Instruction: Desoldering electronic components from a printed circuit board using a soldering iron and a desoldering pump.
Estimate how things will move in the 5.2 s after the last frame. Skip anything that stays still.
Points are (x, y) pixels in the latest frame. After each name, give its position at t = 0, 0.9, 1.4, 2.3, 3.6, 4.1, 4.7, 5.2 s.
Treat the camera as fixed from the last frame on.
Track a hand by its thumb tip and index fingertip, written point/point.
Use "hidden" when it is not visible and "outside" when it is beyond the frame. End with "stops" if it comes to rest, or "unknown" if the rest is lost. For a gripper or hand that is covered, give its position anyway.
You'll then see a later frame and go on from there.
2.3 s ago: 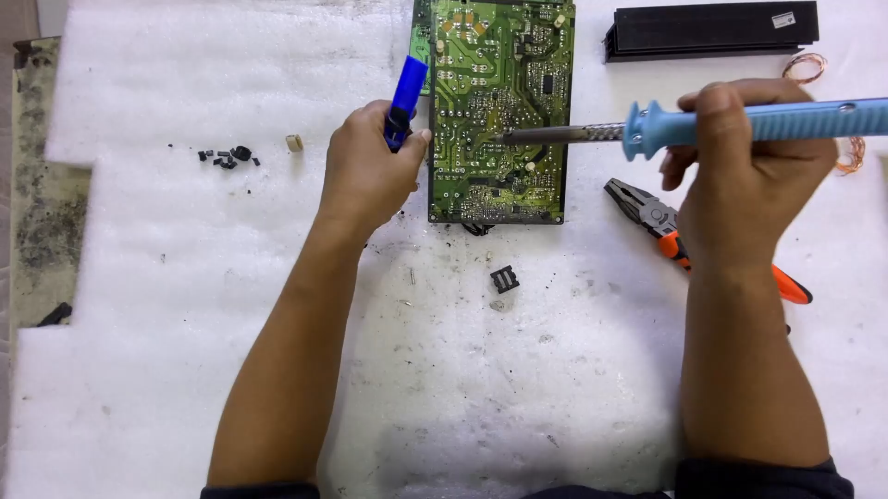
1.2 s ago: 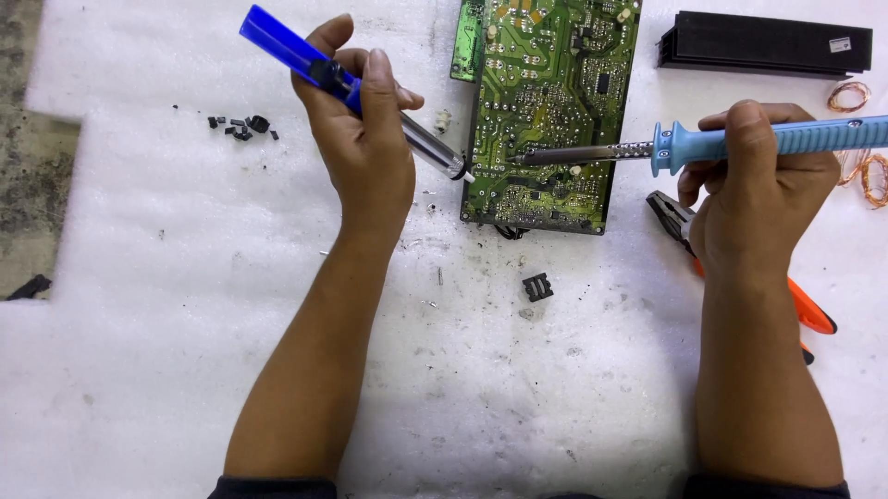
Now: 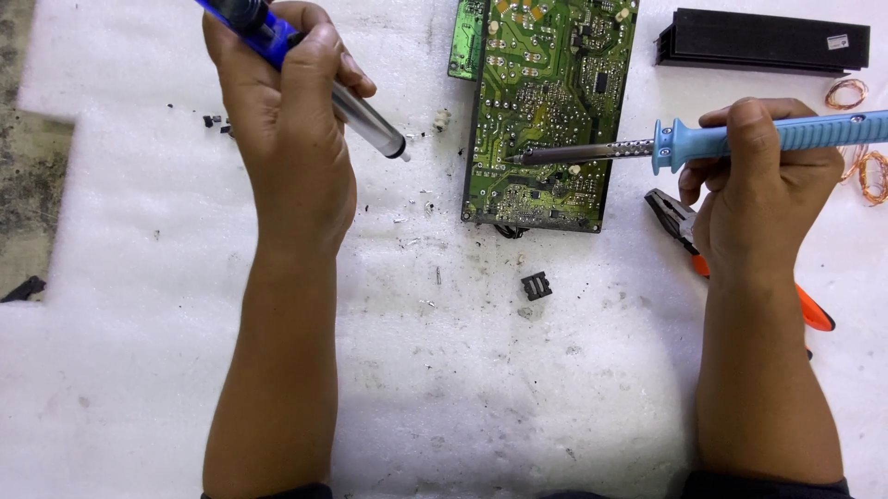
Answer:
light blue soldering iron: (701, 143) (696, 142) (698, 172) (655, 246) (657, 224) (666, 206) (675, 190) (685, 177)
blue and silver desoldering pump: (294, 58) (416, 99) (414, 102) (381, 92) (424, 92) (399, 93) (409, 102) (414, 104)
left hand: (325, 32)/(297, 11) (449, 86)/(450, 50) (449, 91)/(445, 48) (417, 75)/(408, 33) (460, 80)/(451, 39) (432, 77)/(418, 25) (444, 88)/(428, 34) (449, 89)/(435, 40)
right hand: (742, 102)/(717, 127) (738, 97)/(711, 122) (746, 140)/(726, 158) (658, 228)/(672, 228) (653, 201)/(679, 207) (664, 181)/(690, 191) (683, 161)/(711, 176) (697, 145)/(718, 172)

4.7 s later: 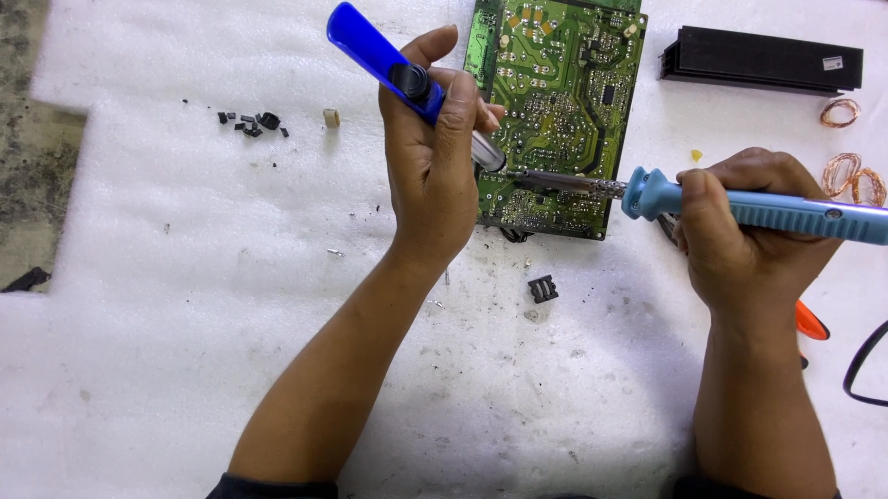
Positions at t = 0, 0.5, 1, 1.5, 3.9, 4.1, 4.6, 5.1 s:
light blue soldering iron: (680, 198) (690, 186) (762, 164) (709, 167) outside outside (725, 150) (708, 151)
blue and silver desoldering pump: (430, 104) (435, 105) (468, 120) (409, 134) (487, 73) (451, 127) (446, 201) (434, 207)
green circuit board with black edge: (556, 119) (556, 119) (556, 119) (556, 119) (604, 80) (567, 114) (560, 113) (552, 115)
left hand: (465, 91)/(451, 39) (470, 92)/(458, 45) (504, 115)/(504, 72) (386, 71)/(439, 170) (537, 72)/(532, 90) (490, 125)/(483, 126) (523, 229)/(469, 190) (496, 233)/(464, 158)
right hand: (688, 170)/(715, 185) (702, 156)/(721, 181) (804, 136)/(795, 160) (743, 131)/(732, 158) outside outside (769, 109)/(741, 133) (746, 106)/(713, 136)

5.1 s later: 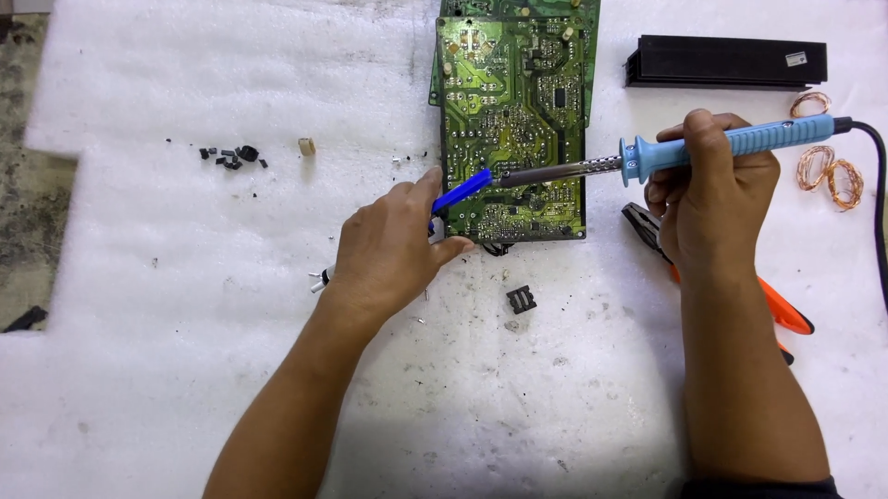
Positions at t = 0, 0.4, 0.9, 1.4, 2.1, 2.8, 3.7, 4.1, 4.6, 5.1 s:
light blue soldering iron: (666, 155) (656, 153) (659, 158) (651, 161) (639, 179) (654, 189) (690, 221) (663, 228) (643, 236) (635, 236)
blue and silver desoldering pump: (409, 225) (409, 223) (410, 223) (413, 224) (326, 99) (361, 108) (391, 82) (412, 87) stops
left hand: (471, 246)/(436, 174) (471, 248)/(435, 171) (471, 247)/(435, 166) (472, 245)/(435, 167) (365, 52)/(346, 38) (378, 84)/(372, 44) (408, 90)/(374, 23) (429, 91)/(398, 20) stops
right hand: (697, 110)/(669, 140) (686, 112)/(659, 141) (680, 123)/(666, 146) (661, 127)/(675, 144) (643, 153)/(665, 167) (670, 158)/(677, 176) (735, 186)/(726, 208) (686, 198)/(701, 211) (657, 212)/(671, 219) (647, 217)/(661, 216)

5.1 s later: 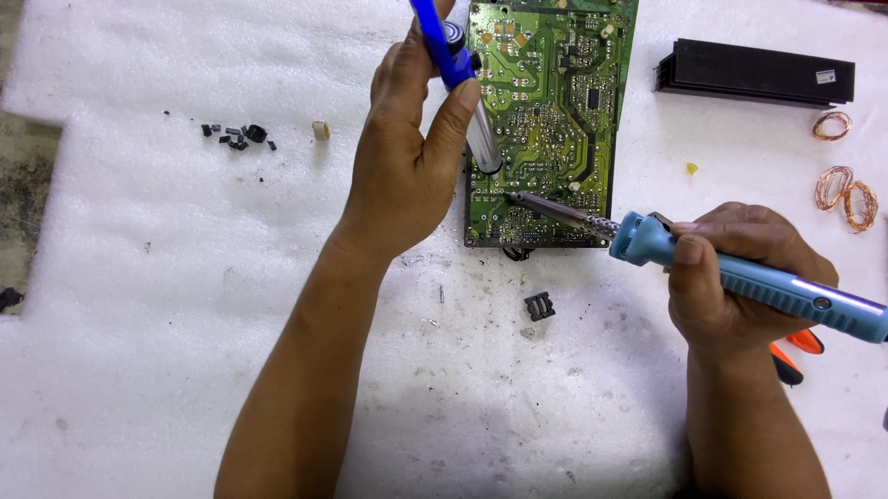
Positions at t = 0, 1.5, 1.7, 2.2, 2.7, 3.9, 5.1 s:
light blue soldering iron: (670, 249) (666, 251) (657, 263) (631, 274) (628, 279) (746, 232) (685, 207)
blue and silver desoldering pump: (459, 76) (475, 86) (468, 82) (425, 74) (402, 88) (459, 127) (428, 106)
left hand: (474, 87)/(446, 1) (487, 101)/(447, 11) (481, 96)/(444, 9) (440, 81)/(421, 21) (433, 81)/(435, 44) (493, 122)/(492, 84) (455, 99)/(460, 68)
right hand: (686, 231)/(698, 230) (684, 230)/(697, 236) (663, 245)/(685, 244) (621, 264)/(646, 270) (614, 274)/(642, 274) (763, 207)/(785, 217) (697, 180)/(707, 199)

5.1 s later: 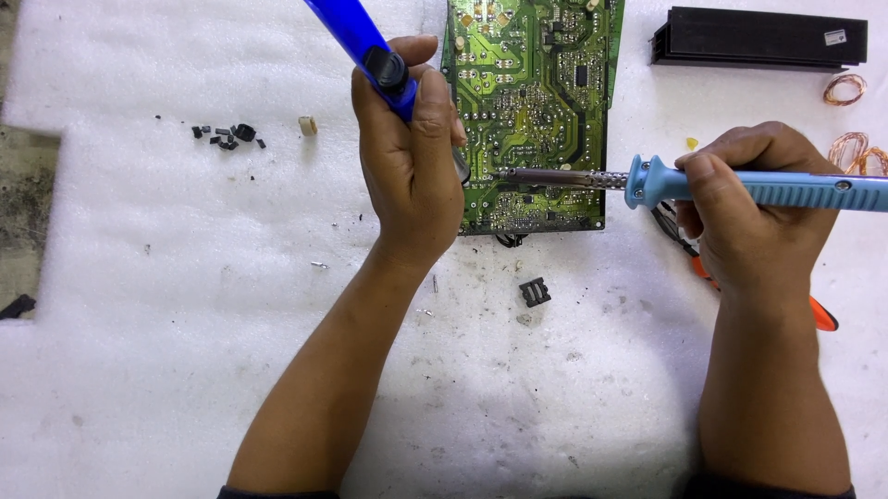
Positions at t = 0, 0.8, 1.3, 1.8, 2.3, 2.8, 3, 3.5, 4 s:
light blue soldering iron: (681, 184) (682, 185) (677, 178) (676, 178) (676, 181) (677, 182) (678, 184) (760, 135) (745, 167)
blue and silver desoldering pump: (401, 94) (401, 94) (383, 88) (391, 94) (394, 98) (397, 99) (399, 100) (439, 118) (352, 133)
left hand: (427, 86)/(431, 54) (430, 87)/(434, 54) (412, 83)/(415, 48) (421, 87)/(420, 52) (425, 91)/(419, 52) (427, 93)/(422, 53) (430, 94)/(426, 55) (473, 113)/(470, 71) (246, 91)/(400, 158)
right hand: (693, 156)/(704, 175) (682, 162)/(687, 171) (671, 173)/(674, 164) (669, 173)/(673, 164) (669, 178)/(673, 166) (671, 182)/(674, 169) (672, 182)/(674, 169) (773, 114)/(771, 124) (786, 134)/(763, 154)

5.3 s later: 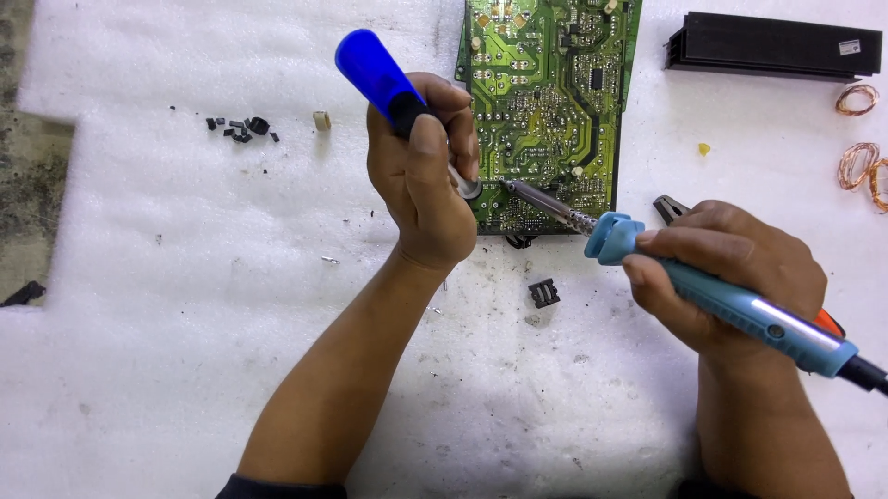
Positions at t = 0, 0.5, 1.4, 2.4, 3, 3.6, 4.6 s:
light blue soldering iron: (644, 255) (643, 263) (633, 258) (646, 240) (695, 242) (721, 152) (689, 170)
blue and silver desoldering pump: (416, 128) (418, 125) (439, 135) (401, 96) (430, 101) (363, 112) (409, 121)
left hand: (429, 121)/(456, 106) (433, 119)/(458, 104) (477, 121)/(470, 99) (435, 77)/(414, 34) (461, 93)/(452, 50) (266, 62)/(413, 147) (415, 100)/(444, 101)
right hand: (622, 257)/(654, 238) (622, 268)/(656, 247) (616, 241)/(649, 244) (629, 227)/(665, 228) (678, 240)/(701, 224) (776, 103)/(738, 141) (724, 131)/(707, 155)

